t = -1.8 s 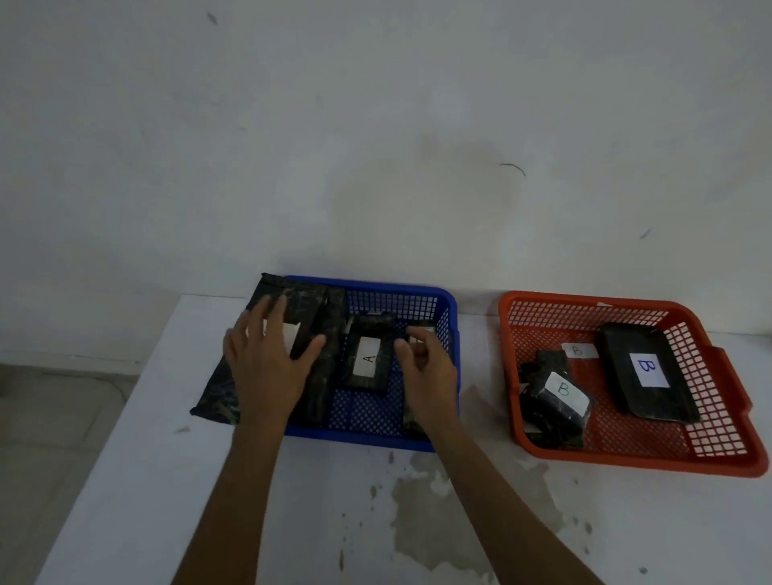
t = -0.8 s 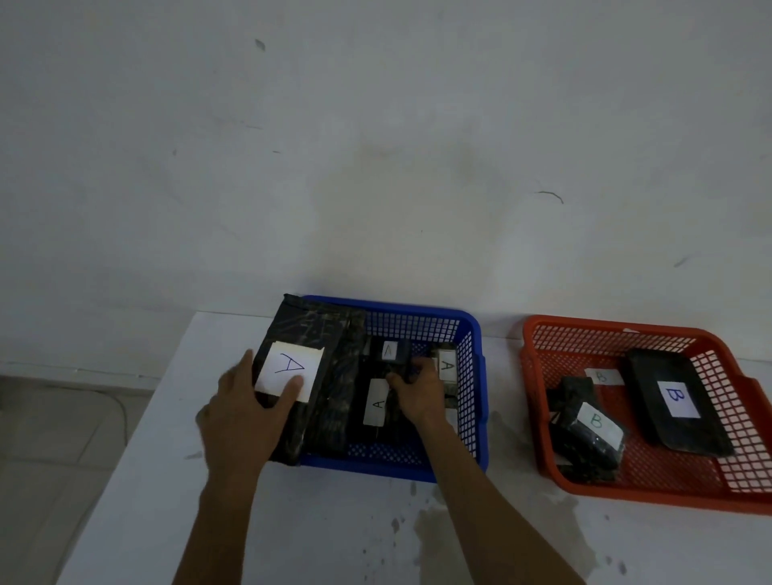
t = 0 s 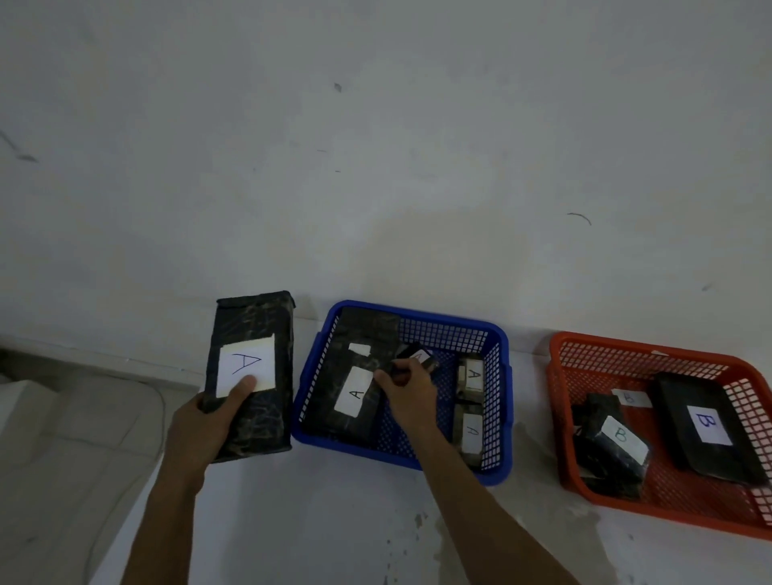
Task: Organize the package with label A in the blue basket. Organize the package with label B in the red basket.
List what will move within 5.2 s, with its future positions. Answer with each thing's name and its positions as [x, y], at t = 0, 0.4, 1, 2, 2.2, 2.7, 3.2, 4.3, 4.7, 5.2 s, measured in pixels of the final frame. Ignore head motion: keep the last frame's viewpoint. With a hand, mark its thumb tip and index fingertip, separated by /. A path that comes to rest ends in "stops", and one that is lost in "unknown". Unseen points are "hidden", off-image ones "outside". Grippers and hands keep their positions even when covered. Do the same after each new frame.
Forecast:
large black package with big A label: [250, 374] [280, 367] [441, 373] [425, 393] stops
medium black package labeled A: [355, 392] [354, 392] [354, 392] [364, 390] [357, 391] [398, 379] [436, 347] stops
small black package labeled A: [419, 361] [415, 359] [542, 365] [441, 426] [422, 435] stops
medium black package labeled B: [620, 443] [620, 443] [620, 443] [620, 443] [620, 443] [620, 443] [620, 443] [657, 438] [710, 472] [718, 493]
small black package labeled B: hidden hidden hidden hidden hidden hidden hidden [601, 440] [607, 437] [657, 433]
left hand: [256, 380]/[246, 390] [285, 374]/[273, 387] [439, 382]/[416, 369] [378, 399]/[356, 373] [371, 417]/[334, 383] [405, 411]/[377, 348] [392, 386]/[369, 347] [610, 452]/[594, 414] [612, 457]/[597, 413] [653, 453]/[648, 411]
right hand: [379, 370]/[390, 365] [414, 365]/[431, 355] [529, 371]/[540, 361] [441, 439]/[440, 404] [428, 443]/[427, 410] [432, 362]/[439, 348] [455, 350]/[456, 349] [655, 447]/[663, 436] [735, 469]/[727, 451] [741, 482]/[730, 465]

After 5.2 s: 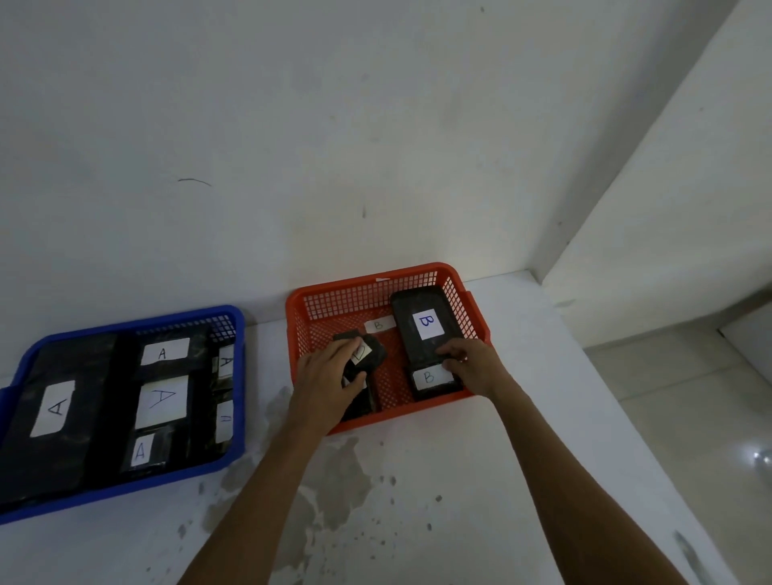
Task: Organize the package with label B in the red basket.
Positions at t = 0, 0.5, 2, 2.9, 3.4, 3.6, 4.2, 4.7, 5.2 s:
medium black package labeled B: [432, 379] [376, 313] hidden [342, 330] stops
small black package labeled B: [363, 353] [318, 334] [386, 349] stops
long black package labeled B: [345, 354] [345, 354] [342, 349] [432, 383] [427, 388] [437, 382] stops
narrow black package labeled B: hidden hidden hidden [333, 384] [331, 385] [330, 385] [328, 384] [352, 376] [358, 390]
left hand: [363, 371]/[357, 337] [323, 354]/[308, 320] [360, 348]/[322, 314] [335, 377]/[345, 364] [324, 407]/[326, 365] [316, 392]/[316, 346] [321, 368]/[322, 347] [346, 350]/[339, 330] [331, 362]/[333, 341]
right hand: [444, 363]/[440, 352] [396, 304]/[396, 296] [388, 337]/[387, 326] [455, 351]/[447, 353] [425, 368]/[433, 363] [357, 387]/[362, 384] [312, 416]/[331, 388] [368, 379]/[367, 370] [364, 387]/[374, 374]

